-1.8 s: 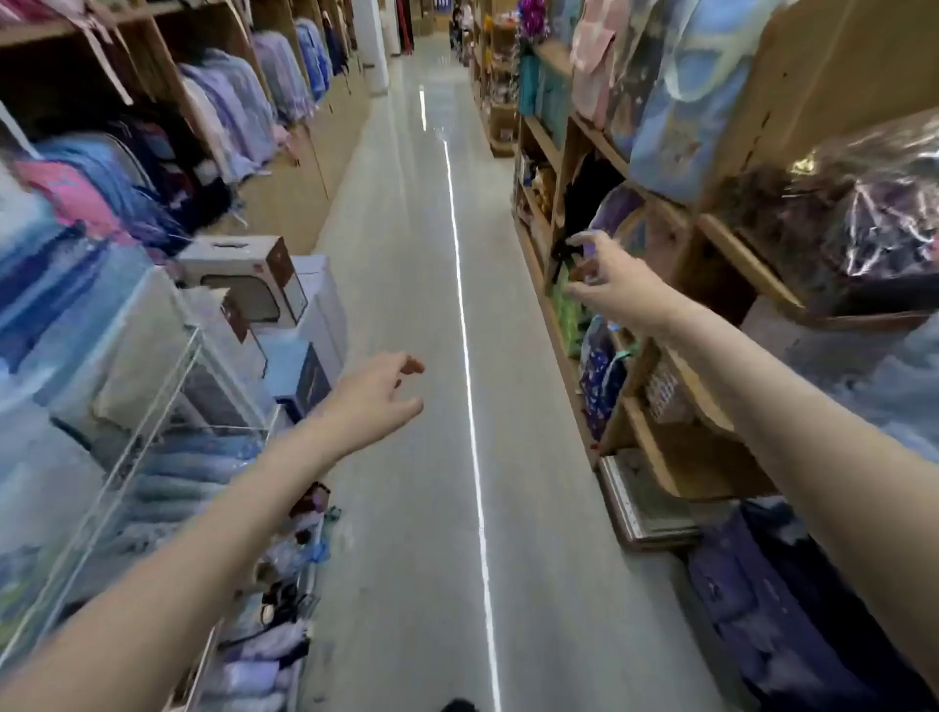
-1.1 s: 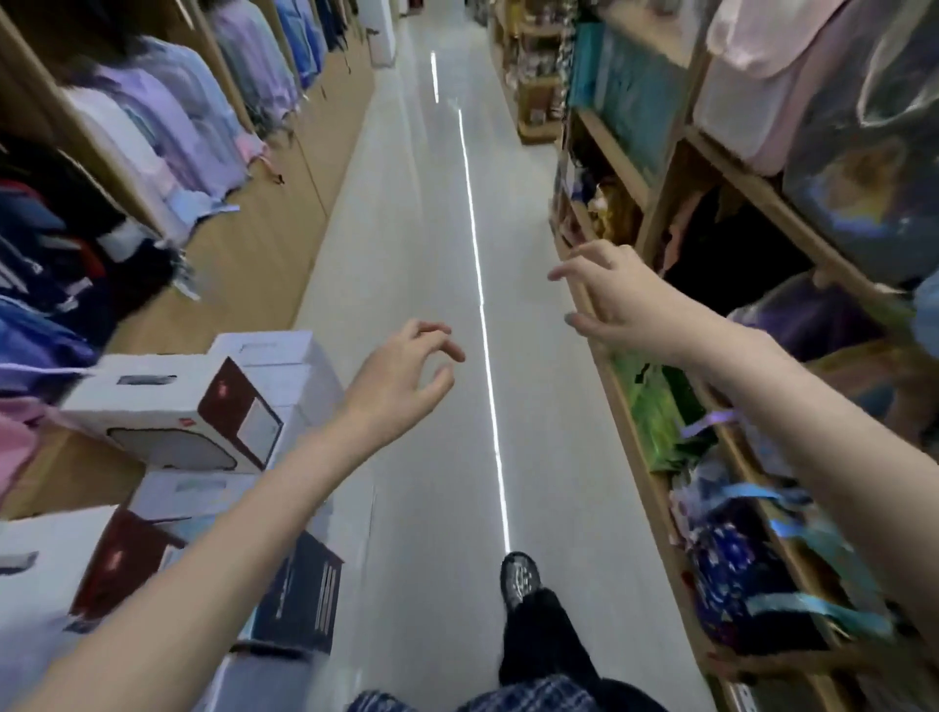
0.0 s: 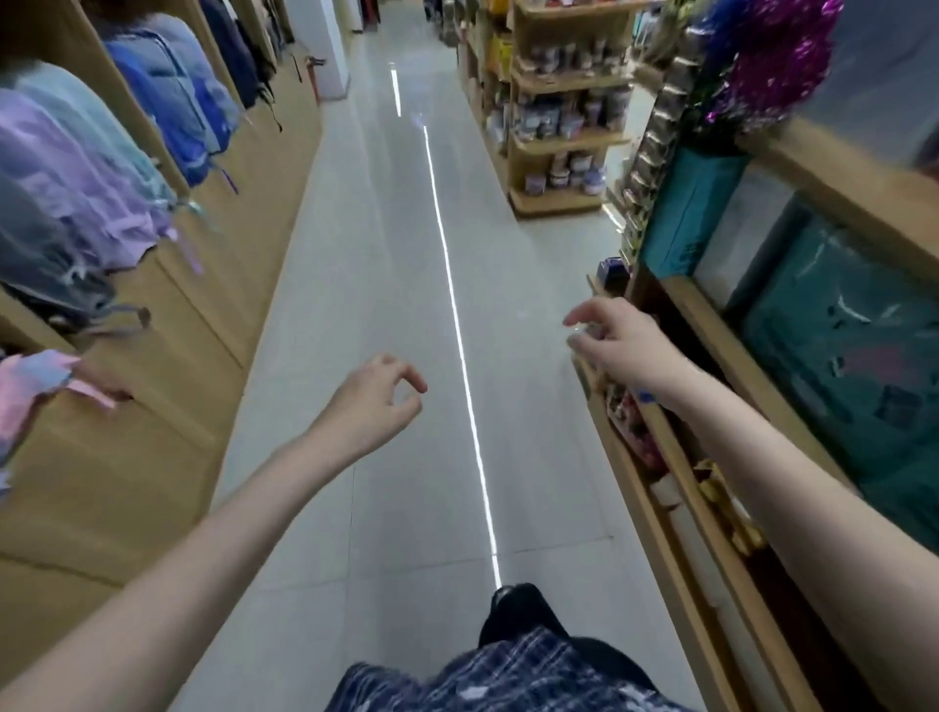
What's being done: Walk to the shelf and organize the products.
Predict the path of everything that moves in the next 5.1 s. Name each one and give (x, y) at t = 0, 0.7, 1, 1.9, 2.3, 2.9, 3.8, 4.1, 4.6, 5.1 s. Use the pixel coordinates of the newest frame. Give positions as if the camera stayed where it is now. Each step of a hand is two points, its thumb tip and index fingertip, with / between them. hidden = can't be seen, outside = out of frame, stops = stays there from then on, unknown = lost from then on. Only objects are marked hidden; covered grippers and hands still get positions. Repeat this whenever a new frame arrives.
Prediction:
left hand: (415, 389)/(427, 386) (446, 55)/(450, 60) (488, 49)/(491, 53) outside outside outside outside outside outside outside
right hand: (566, 333)/(563, 317) (534, 13)/(535, 3) (551, 5)/outside outside outside outside outside outside outside outside

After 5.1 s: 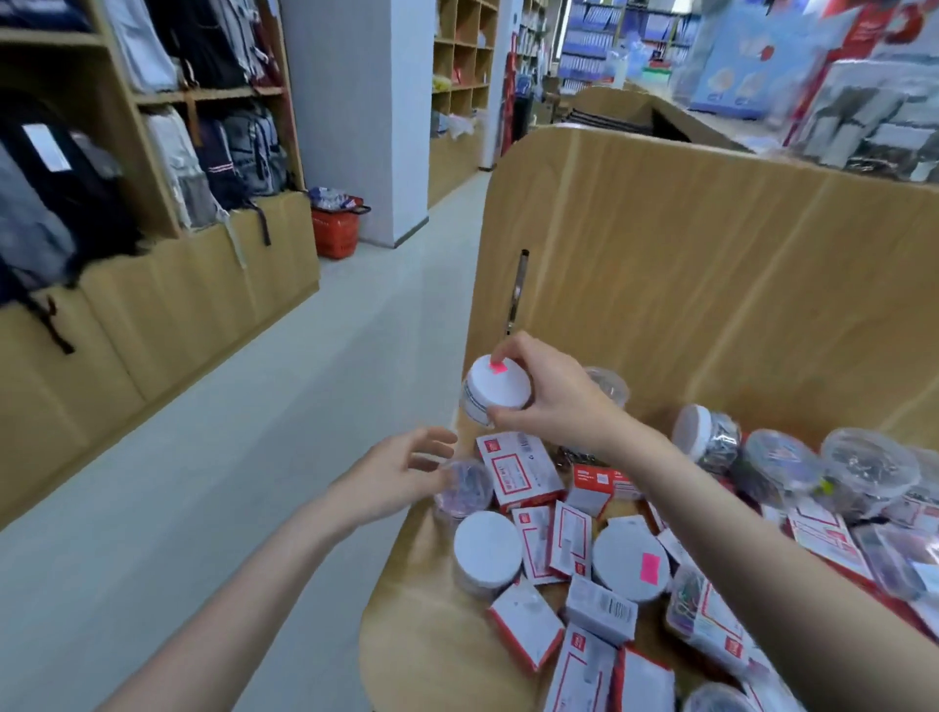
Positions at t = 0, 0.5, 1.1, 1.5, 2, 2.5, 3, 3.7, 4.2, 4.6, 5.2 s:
white-lidded jar with pink sticker: (496, 388) (506, 518) (518, 521) stops
plain white-lidded jar: (706, 437) (706, 437) (704, 435) (715, 393) (472, 398) (511, 488) (526, 496) (581, 503) stops
small round tub of colored clips: (462, 489) (462, 489) (462, 489) (462, 489) (462, 489) (454, 480) (462, 450) (462, 448) (461, 435) (453, 436) (497, 417)
large red and white box: (518, 468) (518, 468) (518, 468) (518, 468) (518, 468) (518, 468) (518, 468) (518, 468) (511, 460) (511, 458) (630, 397)
left hand: (463, 476)/(459, 440) (452, 508)/(461, 457) (479, 445)/(492, 416) (503, 447)/(513, 429) (438, 441)/(440, 411) (458, 504)/(460, 444) (458, 468)/(460, 412) (462, 474)/(456, 417) (463, 462)/(456, 406) (462, 459)/(443, 405) (497, 439)/(485, 380)
right hand: (486, 413)/(493, 365) (494, 549)/(504, 489) (678, 443)/(686, 402) (694, 414)/(719, 354) (465, 424)/(473, 383) (511, 517)/(516, 469) (530, 508)/(535, 468) (545, 509)/(527, 470) (511, 480)/(506, 435) (512, 482)/(495, 419) (627, 378)/(642, 336)

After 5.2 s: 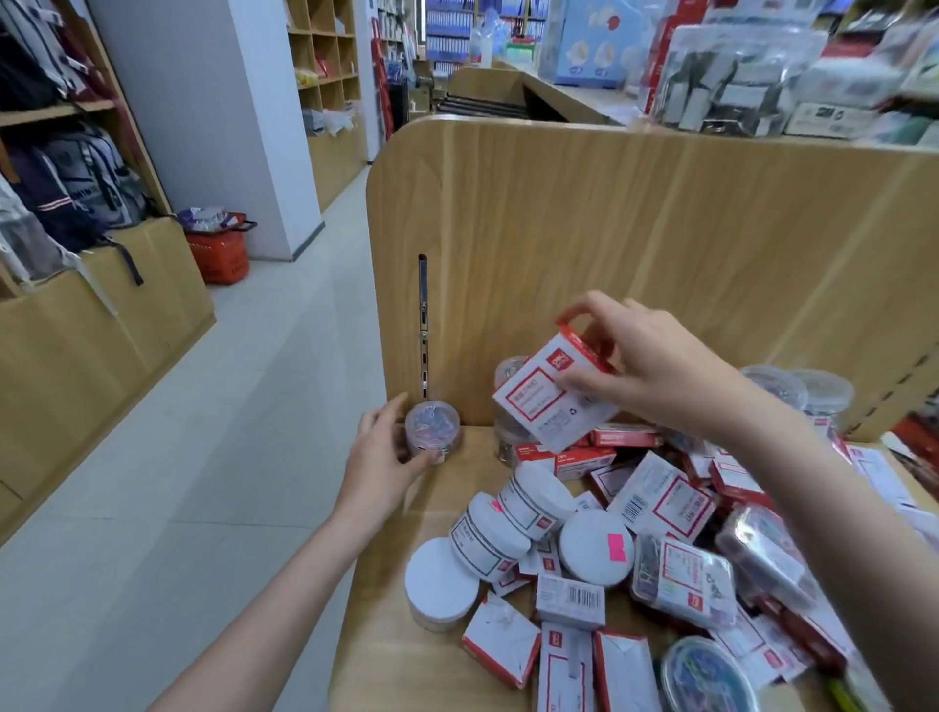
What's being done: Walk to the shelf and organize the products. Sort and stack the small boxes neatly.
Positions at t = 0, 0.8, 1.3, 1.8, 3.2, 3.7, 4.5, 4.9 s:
white-lidded jar with pink sticker: (489, 537) (491, 537) (462, 508) (388, 671) (428, 707) (435, 687) stops
plain white-lidded jar: (536, 501) (536, 501) (546, 493) (453, 550) stops
large red and white box: (556, 389) (621, 487) (639, 501) stops
white-lidded jar with pink sticker: (596, 548) (596, 548) (596, 548) hidden (425, 668) (431, 658) stops
round tub of colored clips: (707, 678) (707, 678) (707, 678) (707, 678) (707, 678) (707, 678) (730, 670) (627, 474)
tub of colored clips with yellow sticker: (907, 698) (907, 698) (907, 698) (907, 698) (907, 698) (915, 705) outside (877, 566)
left hand: (437, 452)/(412, 394) (510, 570)/(491, 490) (489, 528)/(447, 468) (437, 707)/(372, 627) outside/(357, 628) outside/(596, 709) outside/(768, 642) (697, 513)/(633, 435)
right hand: (549, 370)/(555, 324) (585, 468)/(594, 444) (533, 524)/(544, 460) (450, 595)/(444, 526) (454, 704)/(428, 644) outside/(674, 657) outside/(889, 677) (842, 617)/(854, 539)

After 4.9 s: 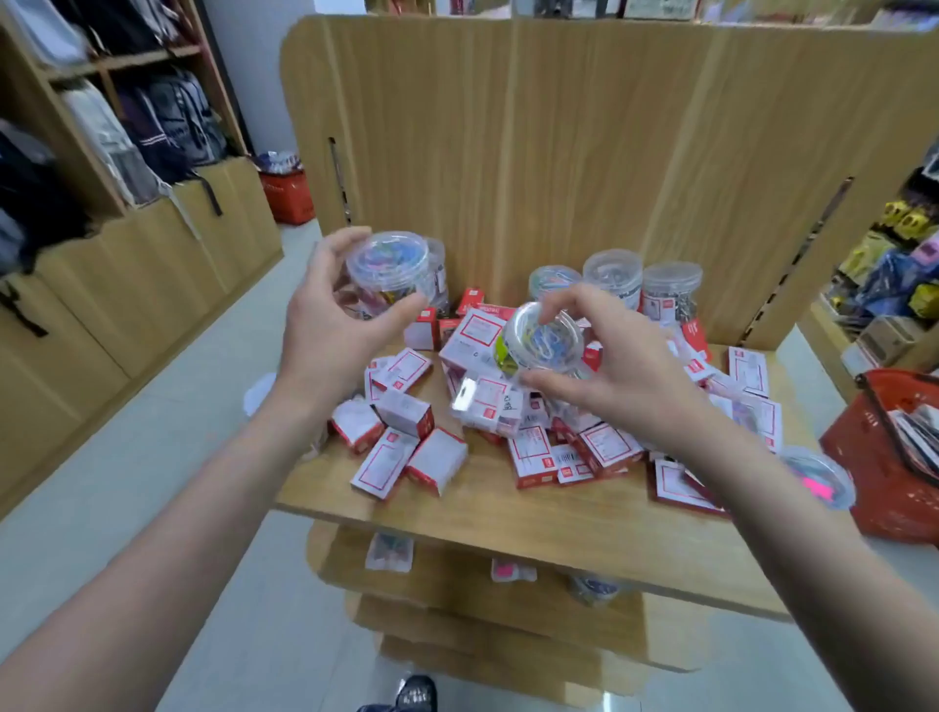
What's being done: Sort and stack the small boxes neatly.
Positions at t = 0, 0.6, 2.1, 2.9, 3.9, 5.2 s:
round tub of colored clips: (390, 273) (327, 312) (349, 337) stops
tub of colored clips with yellow sticker: (540, 341) (374, 265) hidden (363, 277) stops
round tub of colored clips: (555, 283) (555, 283) (338, 289) (336, 305) stops
clear jar of pins with green sticker: (612, 277) (612, 277) (612, 277) (608, 282) (404, 221) (404, 221)
small red box: (421, 329) (421, 329) (421, 329) (421, 329) (421, 329) (461, 278)
left hand: (424, 297)/(376, 234) (320, 326)/(338, 292) (274, 299)/(274, 279) (422, 270)/(433, 253) (366, 283)/(385, 271) (432, 327)/(442, 304)
right hand: (516, 378)/(539, 328) (365, 287)/(366, 249) (333, 307)/(327, 275) (584, 298)/(622, 262) (441, 287)/(447, 274) (457, 256)/(471, 256)

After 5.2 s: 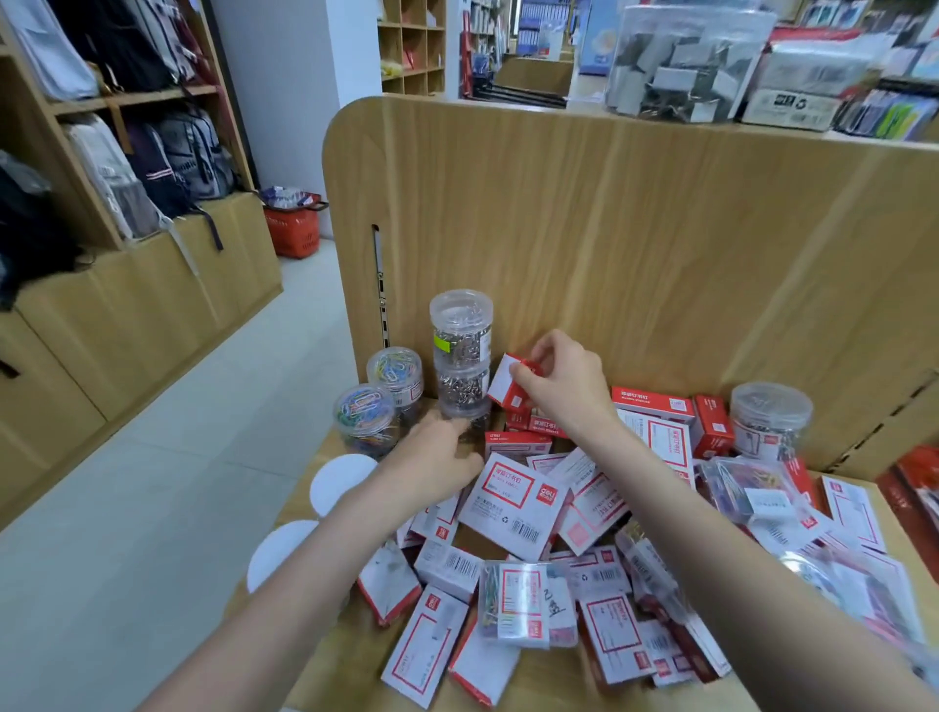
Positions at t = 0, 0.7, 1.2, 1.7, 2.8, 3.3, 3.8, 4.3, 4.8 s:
small red box: (512, 382) (494, 410) stops
red and white box: (543, 424) (559, 429) (576, 407) (570, 410) stops
small red and white barcode box: hidden hidden (645, 490) (645, 490) (614, 463) (601, 495) (601, 495) (601, 495) hidden
clear jar with red and white label: (767, 421) (767, 421) (767, 421) (767, 421) (767, 421) (773, 420) (632, 383) (491, 403) (453, 437)
left hand: (481, 446)/(489, 412) (488, 481)/(500, 435) (489, 463)/(497, 432) (508, 449)/(513, 430) (522, 467)/(535, 447) (594, 475)/(588, 452) (537, 477)/(547, 472) (484, 513)/(487, 500) (470, 512)/(469, 458)
right hand: (513, 361)/(529, 362) (552, 435)/(550, 416) (586, 390)/(585, 376) (573, 387)/(575, 377) (637, 432)/(643, 432) (754, 403)/(787, 392) (612, 396)/(645, 359) (479, 425)/(499, 381) (448, 463)/(457, 420)

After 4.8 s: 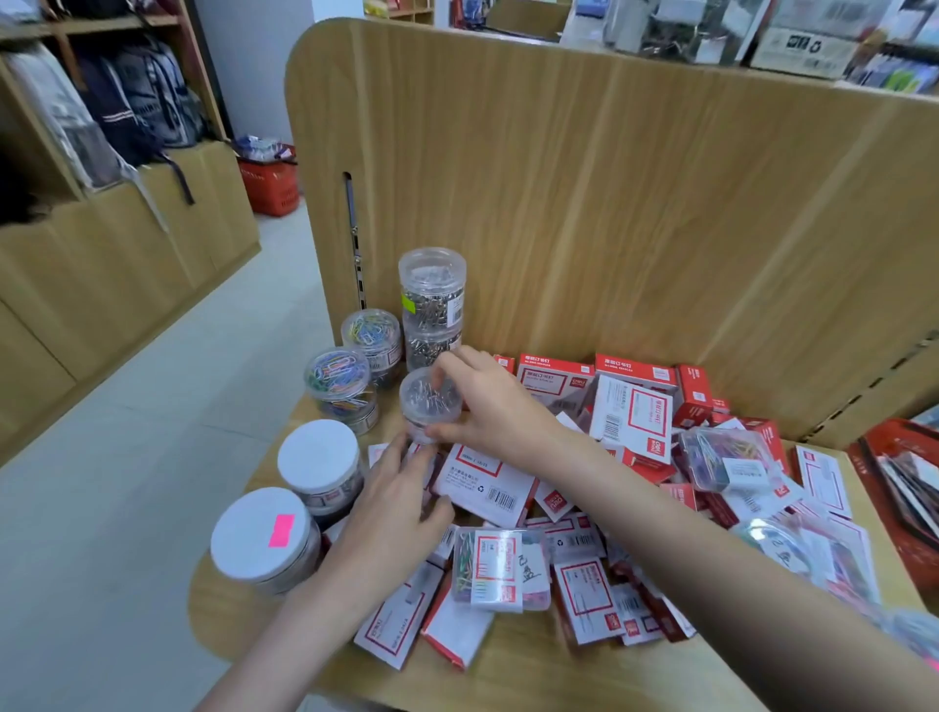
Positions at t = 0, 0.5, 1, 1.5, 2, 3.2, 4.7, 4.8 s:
small red and white barcode box: hidden hidden hidden hidden (578, 459) (640, 410) stops
clear jar with red and white label: (430, 404) (411, 406) (408, 415) (401, 406) stops
clear rectangular clip case with red label: (500, 568) (500, 568) (500, 568) (500, 568) (513, 583) (500, 456) (427, 471) (426, 468)
clear rectangular case of colored clips: (643, 536) (643, 536) (643, 536) (643, 536) (643, 536) (643, 526) (446, 437) (445, 435)
left hand: (447, 479)/(447, 424) (449, 487)/(454, 442) (443, 499)/(443, 453) (437, 504)/(442, 463) (559, 579)/(563, 496) (550, 477)/(528, 409) (443, 482)/(444, 417) (443, 477)/(447, 414)
right hand: (425, 430)/(435, 386) (449, 412)/(435, 390) (404, 425)/(433, 386) (431, 404)/(446, 381) (580, 474)/(586, 410) (613, 516)/(642, 462) (488, 462)/(491, 422) (495, 509)/(495, 440)

